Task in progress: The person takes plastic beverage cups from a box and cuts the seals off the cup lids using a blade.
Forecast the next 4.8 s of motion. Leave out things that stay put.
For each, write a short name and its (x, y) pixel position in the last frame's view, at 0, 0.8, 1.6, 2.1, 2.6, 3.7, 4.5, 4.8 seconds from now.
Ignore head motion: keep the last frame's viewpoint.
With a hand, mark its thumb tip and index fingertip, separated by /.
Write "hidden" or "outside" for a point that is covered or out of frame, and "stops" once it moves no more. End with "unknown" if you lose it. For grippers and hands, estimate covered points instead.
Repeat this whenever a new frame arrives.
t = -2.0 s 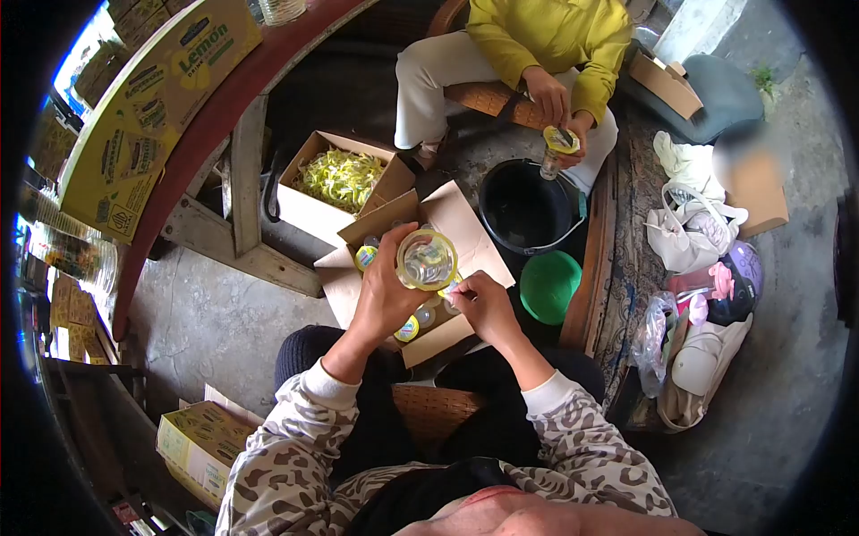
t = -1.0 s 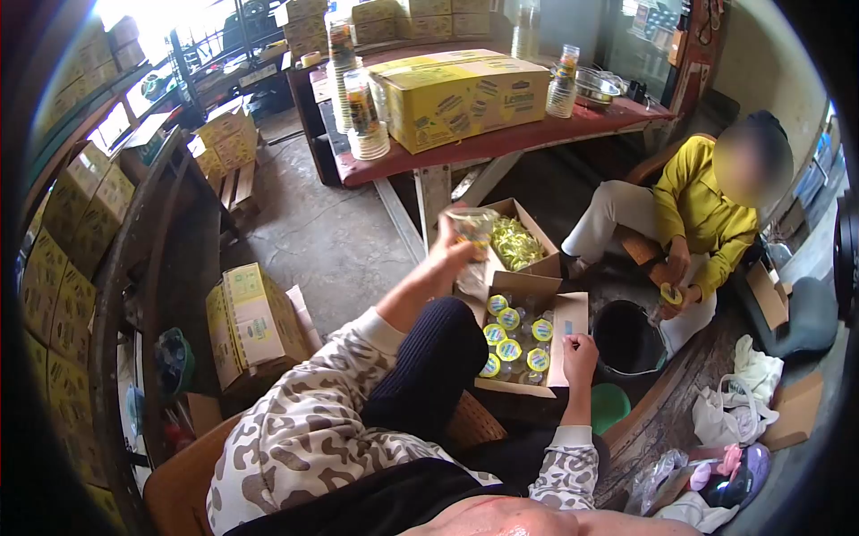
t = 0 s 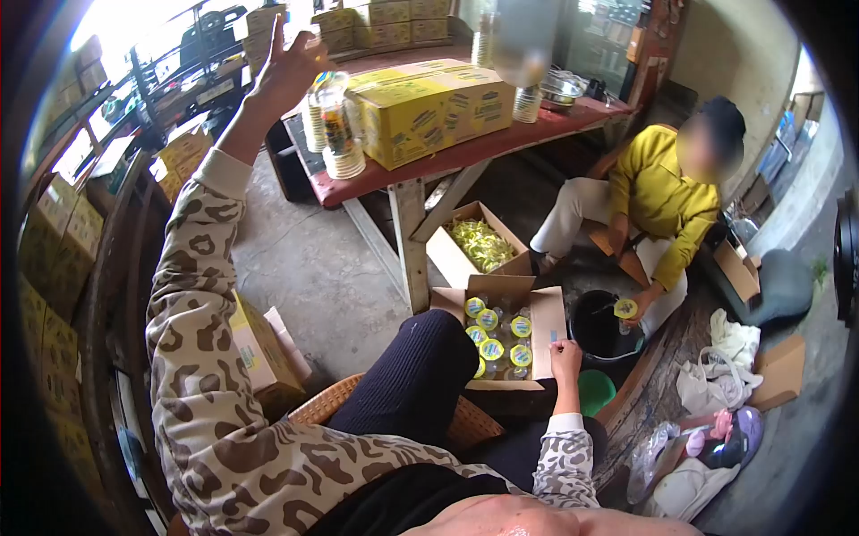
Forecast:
clear plastic cup with printed label: (311, 54) (333, 106) stops
flat metal blade: (554, 336) (553, 337) (550, 350) (572, 351) (591, 342) (615, 348) stops
left hand: (305, 70)/(334, 62) (340, 130)/(320, 86) (377, 155)/(357, 123) (588, 297)/(591, 282) (561, 326)/(557, 321) (500, 379)/(484, 370) (476, 336)/(457, 336) (463, 329)/(445, 328)
right hand: (551, 345)/(555, 346) (549, 344)/(550, 347) (548, 357)/(549, 359) (564, 365)/(566, 359) (582, 355)/(592, 352) (605, 362)/(614, 357) stops

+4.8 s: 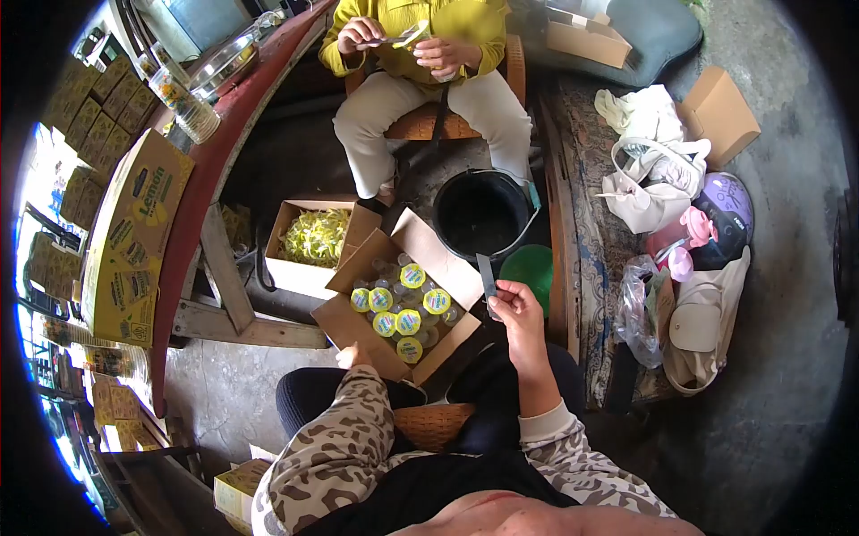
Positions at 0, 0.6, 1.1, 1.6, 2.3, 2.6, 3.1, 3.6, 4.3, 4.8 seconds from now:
flat metal blade: (486, 275) (482, 276) (475, 276) (474, 274) (445, 291) (440, 299) (479, 281) (486, 280) (505, 274) (492, 278)
open cardboard box of sealed cups: (400, 303) (403, 303) (411, 310) (411, 315) (416, 314) (416, 314) (416, 314) (418, 315) (408, 315) (416, 312)
left hand: (362, 334)/(350, 346) (375, 322)/(375, 330) (403, 341)/(411, 342) (430, 350)/(421, 354) (321, 331)/(303, 324) (341, 337)/(327, 336) (402, 324)/(383, 309) (387, 322)/(370, 308) (452, 306)/(438, 290) (439, 293)/(424, 276)
right hand: (491, 299)/(497, 283) (487, 299)/(493, 285) (479, 298)/(485, 283) (479, 295)/(485, 280) (453, 318)/(457, 299) (450, 324)/(449, 304) (481, 310)/(486, 293) (487, 304)/(495, 287) (507, 292)/(515, 280) (496, 293)/(502, 282)

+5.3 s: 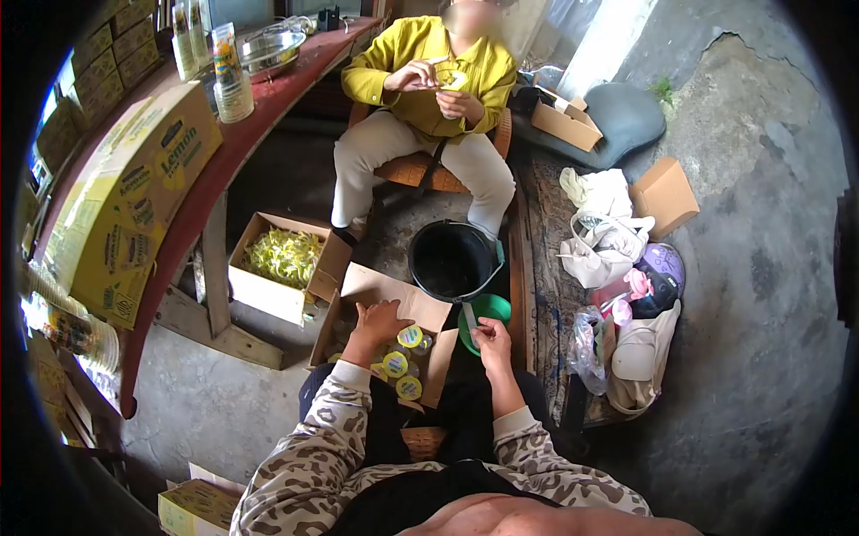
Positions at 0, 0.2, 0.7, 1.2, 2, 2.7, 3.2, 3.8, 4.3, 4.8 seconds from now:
flat metal blade: (470, 316) (473, 320) (507, 315) (507, 332) (487, 325) (445, 307) (458, 308) (451, 312) (450, 312) (457, 308)
left hand: (413, 324)/(396, 303) (403, 316)/(387, 296) (407, 308)/(388, 288) (408, 310)/(393, 293) (404, 315)/(389, 297) (389, 317)/(372, 298) (397, 340)/(384, 325) (405, 366)/(388, 348) (408, 376)/(386, 352) (420, 355)/(397, 336)
right hand: (473, 330)/(479, 319) (476, 332)/(482, 322) (507, 328)/(515, 318) (502, 332)/(510, 322) (493, 337)/(499, 326) (462, 310)/(458, 305) (476, 310)/(472, 304) (466, 311)/(460, 305) (464, 314)/(459, 306) (472, 310)/(468, 302)

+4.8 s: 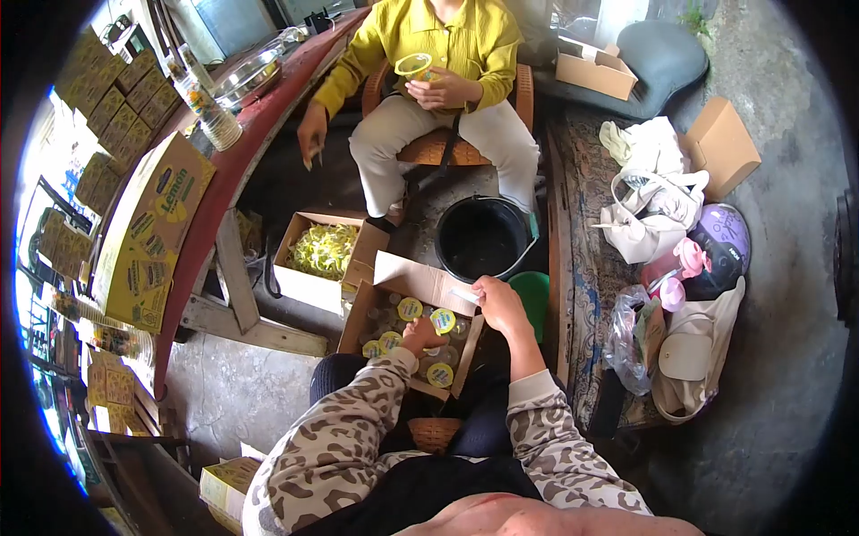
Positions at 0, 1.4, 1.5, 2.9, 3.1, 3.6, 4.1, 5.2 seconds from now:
flat metal blade: (464, 295) (443, 303) (447, 295) (438, 285) (439, 285) (440, 287) stops
plastic cup with yellow lemon seal: (429, 343) (389, 268) (389, 267) (419, 285) stops
left hand: (445, 342)/(425, 322) (402, 279)/(393, 256) (404, 278)/(394, 255) (434, 301)/(423, 272) stops
right hand: (481, 297)/(478, 288) (463, 307)/(457, 299) (465, 303)/(459, 296) (445, 294)/(431, 282) (445, 295)/(429, 283) (448, 298)/(431, 284) (450, 297)/(433, 285) (470, 288)/(455, 276)

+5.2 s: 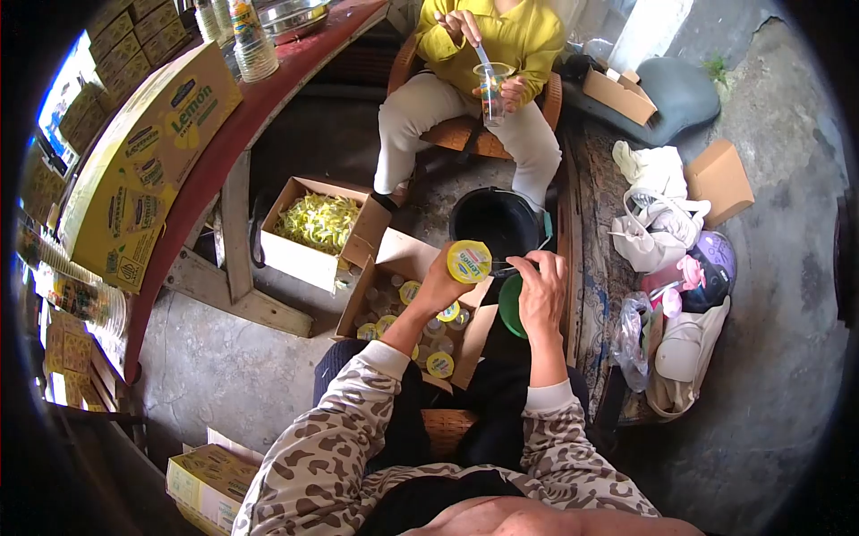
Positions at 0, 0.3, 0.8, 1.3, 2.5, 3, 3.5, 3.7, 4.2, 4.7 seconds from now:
flat metal blade: (501, 267) (504, 256) (499, 250) (482, 258) (492, 269) (500, 259) (563, 249) (563, 246) stops
plastic cup with yellow lemon seal: (468, 263) (464, 258) (470, 256) (476, 264) (477, 266) (472, 256) (487, 236) (483, 239) (482, 255) (480, 254)
left hand: (478, 281)/(471, 250) (477, 277)/(465, 244) (478, 274)/(469, 241) (485, 279)/(469, 247) (486, 282)/(469, 250) (484, 275)/(468, 243) (496, 248)/(482, 225) (491, 250)/(475, 230) (481, 263)/(472, 244) (475, 260)/(475, 245)
right hand: (524, 273)/(513, 259) (534, 268)/(526, 254) (516, 268)/(514, 255) (501, 278)/(495, 263) (499, 285)/(495, 270) (522, 273)/(518, 264) (575, 264)/(575, 256) (577, 261)/(577, 252) stops

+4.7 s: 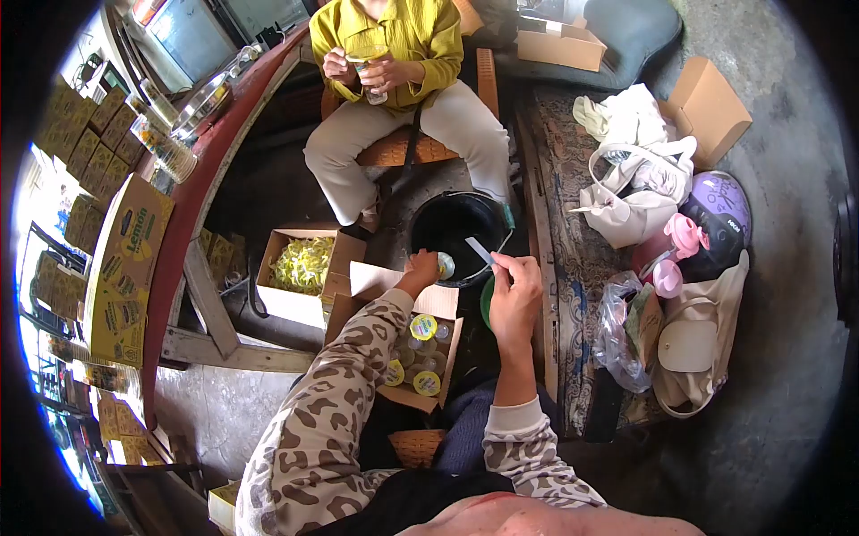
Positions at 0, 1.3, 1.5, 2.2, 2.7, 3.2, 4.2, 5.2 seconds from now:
flat metal blade: (479, 251) (484, 249) (490, 250) (549, 255) (620, 283) (526, 251) (379, 297) (415, 291)
plastic cup with yellow lemon seal: (442, 267) (439, 261) (436, 257) (355, 281) (334, 274) (346, 281) (376, 303) (407, 308)
left hand: (436, 274)/(434, 258) (437, 273)/(432, 253) (429, 274)/(419, 259) (368, 306)/(364, 274) (347, 289)/(343, 266) (362, 298)/(344, 271) (388, 321)/(379, 291) (419, 327)/(400, 305)
right hand: (498, 266)/(497, 256) (500, 267)/(500, 255) (505, 266)/(505, 258) (558, 264)/(558, 259) (605, 278)/(609, 279) (517, 259)/(523, 246) (378, 301)/(376, 284) (414, 281)/(416, 283)

